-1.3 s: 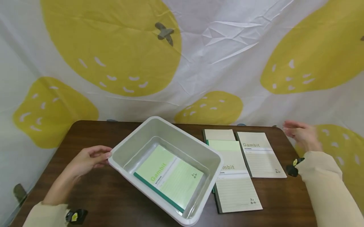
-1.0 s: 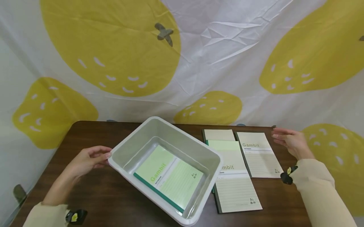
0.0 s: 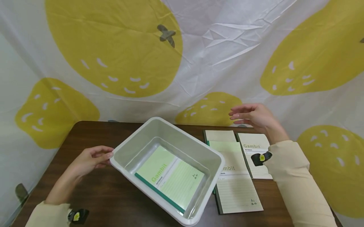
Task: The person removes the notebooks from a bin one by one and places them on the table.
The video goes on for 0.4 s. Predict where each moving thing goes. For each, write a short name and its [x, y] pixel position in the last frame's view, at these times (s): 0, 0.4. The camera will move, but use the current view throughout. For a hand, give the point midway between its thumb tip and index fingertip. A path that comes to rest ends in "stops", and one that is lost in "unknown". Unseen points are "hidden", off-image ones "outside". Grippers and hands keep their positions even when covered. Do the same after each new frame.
right hand: [230, 113] [209, 112]

